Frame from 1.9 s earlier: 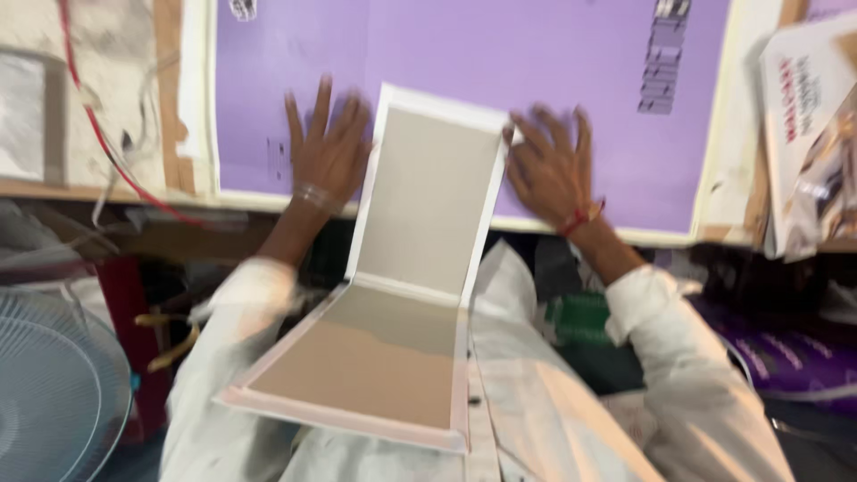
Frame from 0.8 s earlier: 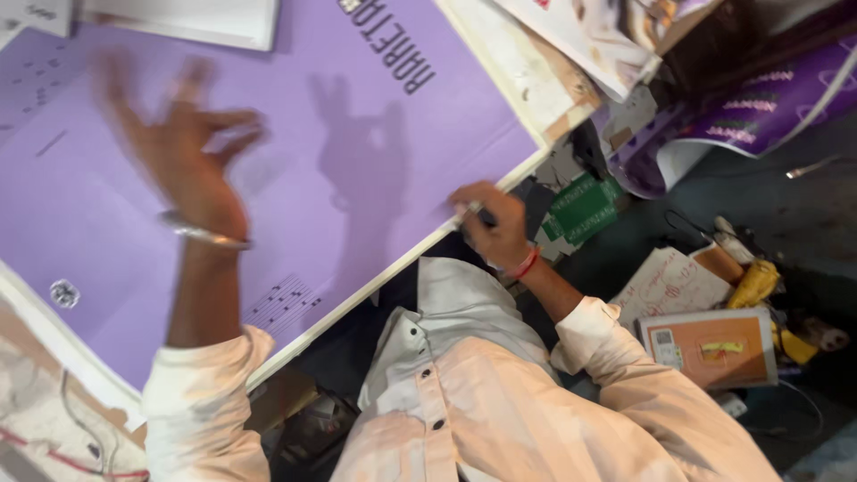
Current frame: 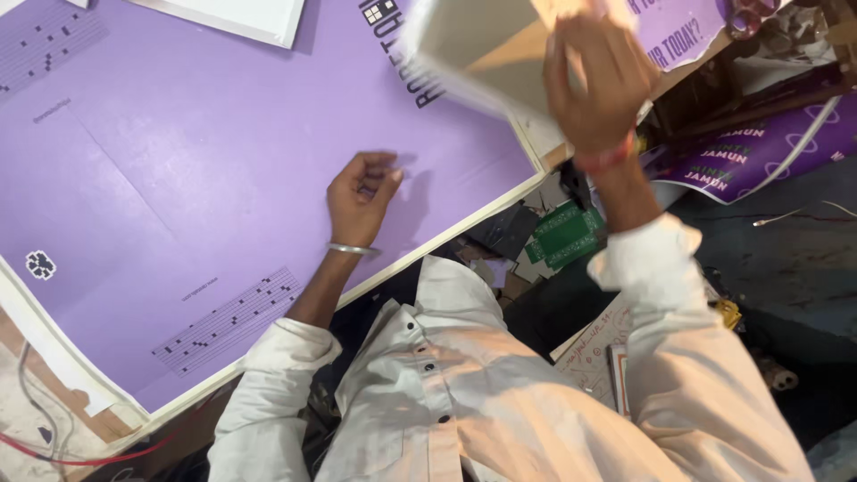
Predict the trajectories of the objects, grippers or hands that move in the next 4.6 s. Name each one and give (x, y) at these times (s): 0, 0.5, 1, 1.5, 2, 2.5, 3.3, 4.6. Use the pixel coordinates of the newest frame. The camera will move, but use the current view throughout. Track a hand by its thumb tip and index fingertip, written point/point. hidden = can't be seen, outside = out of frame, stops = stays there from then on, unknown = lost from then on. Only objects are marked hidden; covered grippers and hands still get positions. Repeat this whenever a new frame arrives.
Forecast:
white printed folder cover with grey board lining: (516, 47) (375, 185) (330, 246) (331, 259) (323, 243) (325, 254) (339, 247) (293, 243)
left hand: (396, 173)/(388, 158) (240, 288)/(199, 286) (237, 286)/(166, 247) (254, 269)/(227, 229) (280, 261)/(228, 228) (271, 287)/(225, 235) (322, 239)/(243, 199) (207, 315)/(128, 311)
right hand: (572, 50)/(572, 44) (576, 218)/(578, 178) (495, 220)/(516, 183) (415, 202)/(387, 116) (384, 187)/(363, 155) (312, 240)/(284, 171) (408, 182)/(418, 115) (358, 169)/(352, 132)

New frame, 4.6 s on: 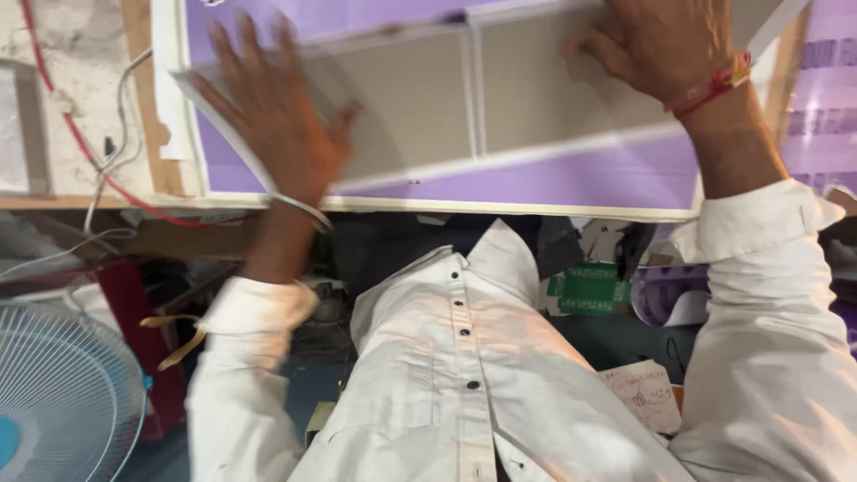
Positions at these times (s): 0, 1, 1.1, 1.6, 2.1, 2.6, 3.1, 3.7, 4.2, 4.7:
white printed folder cover with grey board lining: (475, 91) (488, 171) (489, 172) (487, 181) (497, 45) outside (391, 184) (449, 121) (451, 146) (450, 147)
left hand: (359, 106)/(306, 49) (360, 202)/(363, 192) (350, 205)/(363, 193) (365, 223)/(381, 193) (236, 169)/(174, 131) (413, 123)/(389, 69) (312, 164)/(323, 125) (346, 96)/(351, 54) (384, 154)/(355, 78) (409, 168)/(389, 76)
right hand: (575, 61)/(599, 21) (613, 173)/(612, 178) (616, 163)/(613, 170) (582, 198)/(576, 204) (658, 56)/(672, 15) (519, 99)/(538, 83) (442, 170)/(435, 115) (568, 94)/(572, 48) (531, 144)/(555, 63) (531, 142)/(551, 65)

